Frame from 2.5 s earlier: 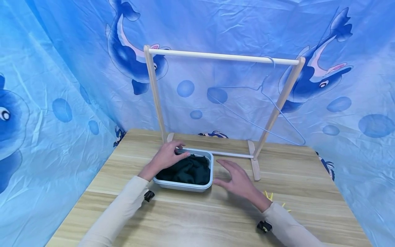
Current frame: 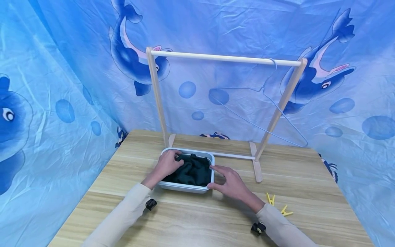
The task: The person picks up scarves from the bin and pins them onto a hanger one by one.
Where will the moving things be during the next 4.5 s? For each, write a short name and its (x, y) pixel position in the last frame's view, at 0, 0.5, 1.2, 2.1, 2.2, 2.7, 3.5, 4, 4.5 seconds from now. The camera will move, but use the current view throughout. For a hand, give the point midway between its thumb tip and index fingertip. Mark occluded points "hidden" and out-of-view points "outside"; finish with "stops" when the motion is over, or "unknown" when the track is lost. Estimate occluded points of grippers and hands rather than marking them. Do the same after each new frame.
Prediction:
dark green scarf: (188, 172) (188, 171) (189, 169) (186, 163) (186, 162) (184, 158) (183, 149) (185, 147) (190, 149)
left hand: (178, 159) (175, 163) (178, 157) (174, 149) (173, 149) (171, 140) (163, 122) (165, 118) (166, 116)

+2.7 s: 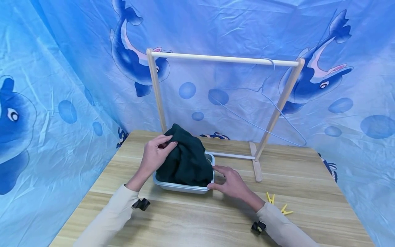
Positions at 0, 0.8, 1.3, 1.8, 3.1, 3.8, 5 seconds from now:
dark green scarf: (185, 157) (183, 148) (185, 146) (190, 148) (194, 164) (196, 166) (206, 161)
light blue wire hanger: (259, 108) (259, 108) (259, 108) (259, 108) (259, 107) (265, 102) (240, 118)
left hand: (171, 140) (164, 122) (165, 118) (166, 116) (173, 130) (177, 131) (183, 121)
right hand: (206, 178) (207, 177) (220, 162) (243, 135) (278, 112) (288, 104) (269, 118)

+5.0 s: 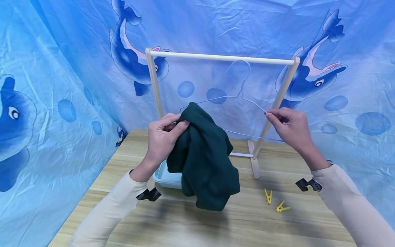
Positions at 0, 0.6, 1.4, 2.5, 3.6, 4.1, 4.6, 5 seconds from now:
dark green scarf: (204, 156) (214, 151) (220, 150) (217, 152) (214, 151) (216, 145) (215, 142) (215, 147)
light blue wire hanger: (238, 115) (227, 125) (223, 123) (216, 127) stops
left hand: (182, 118) (187, 109) (198, 111) (200, 113) (199, 114) (198, 108) (196, 108) (203, 113)
right hand: (266, 115) (253, 128) (247, 126) (243, 132) stops

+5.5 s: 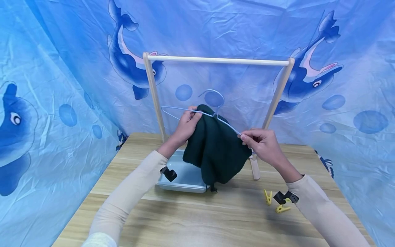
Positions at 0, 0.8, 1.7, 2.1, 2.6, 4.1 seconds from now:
dark green scarf: (216, 146) (212, 146) (213, 159) (216, 159) (215, 151) (216, 155)
left hand: (198, 111) (192, 108) (203, 125) (207, 140) (204, 125) (199, 132)

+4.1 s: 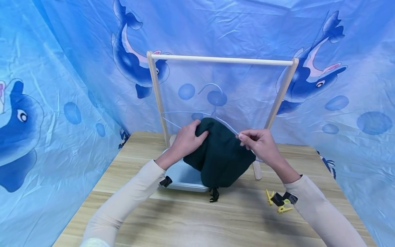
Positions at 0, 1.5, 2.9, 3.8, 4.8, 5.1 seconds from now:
dark green scarf: (219, 154) (215, 163) (214, 158) (209, 152) (209, 164) (209, 163)
left hand: (201, 131) (203, 141) (191, 134) (197, 128) (208, 149) (209, 147)

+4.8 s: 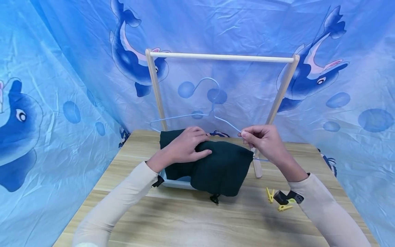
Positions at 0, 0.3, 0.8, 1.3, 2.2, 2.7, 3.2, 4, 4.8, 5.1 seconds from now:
dark green scarf: (209, 163) (209, 161) (209, 159) (211, 163) (205, 158) (204, 162) (203, 169) (204, 165) (201, 166) (201, 162)
light blue wire hanger: (209, 131) (209, 132) (204, 132) (206, 129) (202, 133) (202, 132) (201, 134) (202, 132) stops
left hand: (208, 148) (209, 145) (212, 139) (212, 150) (210, 137) (218, 145) (214, 155) (218, 148) (221, 145) (219, 157)
right hand: (239, 134) (237, 137) (235, 137) (236, 133) (230, 140) (231, 138) (232, 136) (230, 136) (230, 135) (231, 133)

